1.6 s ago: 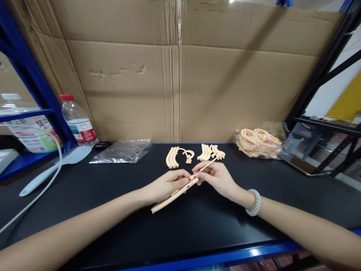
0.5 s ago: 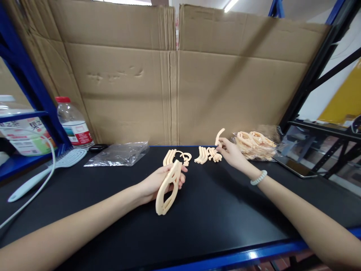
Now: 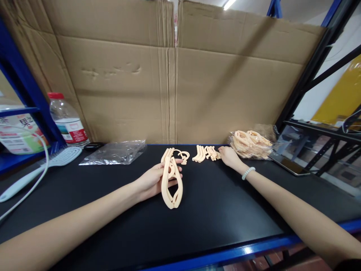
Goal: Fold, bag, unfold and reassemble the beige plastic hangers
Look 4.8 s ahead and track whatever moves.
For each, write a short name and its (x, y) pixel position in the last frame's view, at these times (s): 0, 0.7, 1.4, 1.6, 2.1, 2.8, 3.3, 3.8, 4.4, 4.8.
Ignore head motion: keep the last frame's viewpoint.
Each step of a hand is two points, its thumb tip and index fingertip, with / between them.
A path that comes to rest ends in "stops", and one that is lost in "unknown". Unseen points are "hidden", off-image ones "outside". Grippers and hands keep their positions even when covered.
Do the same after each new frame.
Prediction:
beige curved hanger arm: (165, 183) (174, 179) (170, 171) (170, 171) (168, 170) (169, 170) (170, 171) (174, 172) (176, 163) (175, 164)
beige curved hanger arm: (180, 185) (188, 172) (198, 173) (197, 173) (206, 152) (193, 152) (195, 150) stops
beige hanger hook: (172, 180) (181, 178) (183, 167) (182, 167) (180, 165) (181, 166) (182, 167) (185, 170) (189, 174) (181, 185)
small beige hanger extension piece: hidden hidden hidden hidden hidden hidden hidden hidden (187, 152) (197, 162)
left hand: (176, 170)/(181, 161) (181, 166)/(185, 170) (178, 166)/(176, 172) (178, 166)/(177, 172) (175, 163)/(174, 170) (175, 163)/(175, 171) (177, 164)/(178, 170) (182, 169)/(181, 172) (178, 170)/(180, 169) (174, 168)/(179, 161)
right hand: (221, 149)/(217, 149) (183, 193)/(184, 189) (189, 179)/(191, 184) (189, 179)/(190, 183) (199, 162)/(198, 163) (193, 155)/(190, 159) (195, 159)/(192, 158) (191, 182)/(187, 184) (190, 176)/(180, 168) (196, 159)/(195, 157)

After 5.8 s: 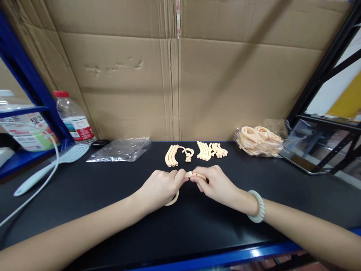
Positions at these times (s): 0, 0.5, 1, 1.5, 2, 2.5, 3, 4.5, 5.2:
beige curved hanger arm: (177, 179) (168, 181) (172, 175) (171, 172) (173, 174) (179, 166) (172, 176) (166, 156) (166, 149)
beige hanger hook: (174, 199) (173, 189) (187, 167) (187, 163) (189, 162) (200, 161) (200, 163) (200, 159) (189, 150)
small beige hanger extension piece: (199, 176) (201, 157) (223, 146) (225, 148) (225, 151) (225, 151) (225, 151) (225, 151) hidden
left hand: (186, 178)/(178, 184) (181, 165)/(178, 176) (175, 155)/(174, 161) (172, 154)/(172, 160) (176, 156)/(175, 160) (186, 181)/(190, 178) (188, 184)/(183, 189) (159, 165)/(168, 163) (172, 169)/(177, 164)
right hand: (193, 175)/(201, 188) (203, 158)/(200, 162) (224, 145)/(217, 147) (227, 147)/(217, 146) (191, 188)/(189, 184) (190, 185)/(195, 183) (188, 191)/(196, 187) (194, 166)/(194, 169) (186, 161)/(186, 157)

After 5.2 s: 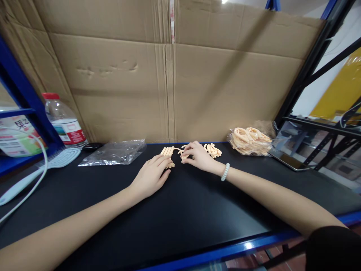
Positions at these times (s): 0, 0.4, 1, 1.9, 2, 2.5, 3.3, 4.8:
left hand: (168, 170)/(173, 165) (175, 176)/(177, 166) (176, 174)/(176, 160) (174, 172)/(178, 168) (174, 172)/(178, 168) (173, 171)/(179, 168) (167, 168)/(171, 164) (163, 165)/(165, 160)
right hand: (182, 162)/(182, 159) (180, 164)/(178, 159) (186, 150)/(183, 148) (210, 151)/(207, 149) (210, 151)/(207, 148) (212, 151)/(210, 147) (200, 162)/(193, 161) (204, 158)/(199, 161)

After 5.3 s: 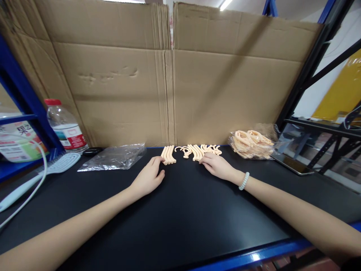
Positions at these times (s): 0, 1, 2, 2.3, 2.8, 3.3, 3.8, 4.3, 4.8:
beige curved hanger arm: (164, 154) (164, 154) (164, 154) (164, 154) (164, 154) (162, 155) (160, 156) (149, 158) (181, 163)
beige hanger hook: (186, 150) (186, 150) (186, 150) (186, 150) (186, 150) (186, 149) (187, 146) (196, 154) (193, 168)
left hand: (163, 170)/(166, 162) (163, 169)/(165, 160) (163, 169)/(166, 160) (163, 169)/(166, 160) (162, 169)/(166, 160) (161, 170)/(168, 161) (160, 168)/(166, 165) (158, 163)/(161, 165) (183, 181)/(183, 181)
right hand: (204, 162)/(201, 165) (205, 162)/(201, 166) (205, 162)/(201, 166) (205, 162)/(201, 166) (202, 161)/(197, 162) (188, 153)/(183, 152) (185, 148)/(183, 147) (196, 151)/(192, 149) (191, 168)/(187, 165)

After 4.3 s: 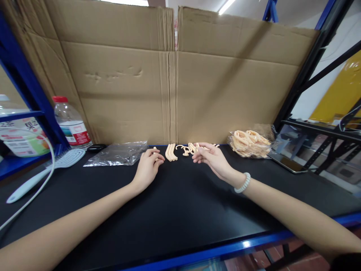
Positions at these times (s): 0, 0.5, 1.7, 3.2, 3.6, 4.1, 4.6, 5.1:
beige curved hanger arm: (153, 154) (183, 159) (166, 172) (168, 170) (168, 164) (167, 164) stops
beige curved hanger arm: (193, 149) (193, 149) (193, 149) (193, 149) (193, 149) (193, 149) (194, 150) (203, 148)
beige hanger hook: (197, 151) (195, 164) (196, 161) (196, 160) (196, 160) (181, 156) (185, 154) (185, 154)
left hand: (161, 160)/(164, 162) (185, 176)/(186, 176) (185, 176)/(180, 175) (188, 177)/(180, 176) (187, 175)/(180, 170) (186, 171)/(182, 170) stops
right hand: (198, 148)/(194, 146) (193, 164)/(189, 161) (189, 171)/(188, 172) (186, 174)/(190, 176) (185, 174)/(188, 175) (195, 159)/(189, 156) (197, 158)/(191, 162) (208, 146)/(206, 145)

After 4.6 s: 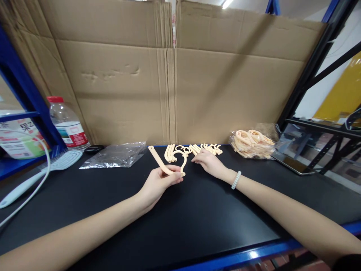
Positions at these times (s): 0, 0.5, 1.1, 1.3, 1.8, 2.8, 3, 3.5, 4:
beige curved hanger arm: (161, 165) (162, 165) (162, 167) (163, 168) (166, 173) (165, 173) (164, 172) (166, 166) (163, 167)
beige curved hanger arm: (194, 151) (204, 150) (198, 151) (204, 157) (195, 165) (189, 171) (187, 168) (201, 161) (203, 174)
beige hanger hook: (184, 157) (184, 156) (181, 160) (182, 162) (178, 173) (178, 173) (179, 171) (182, 160) (192, 161)
left hand: (184, 174)/(182, 172) (184, 173)/(182, 171) (185, 178)/(181, 175) (185, 179)/(181, 176) (188, 188)/(184, 185) (185, 189)/(180, 186) (184, 189)/(180, 185) (186, 179)/(183, 177) (169, 169)/(168, 166)
right hand: (197, 160)/(191, 163) (208, 147)/(207, 146) (196, 168)/(196, 164) (192, 172)/(192, 169) (187, 183)/(187, 180) (185, 187)/(183, 185) (183, 188)/(182, 185) (185, 180)/(190, 175) (210, 170)/(211, 168)

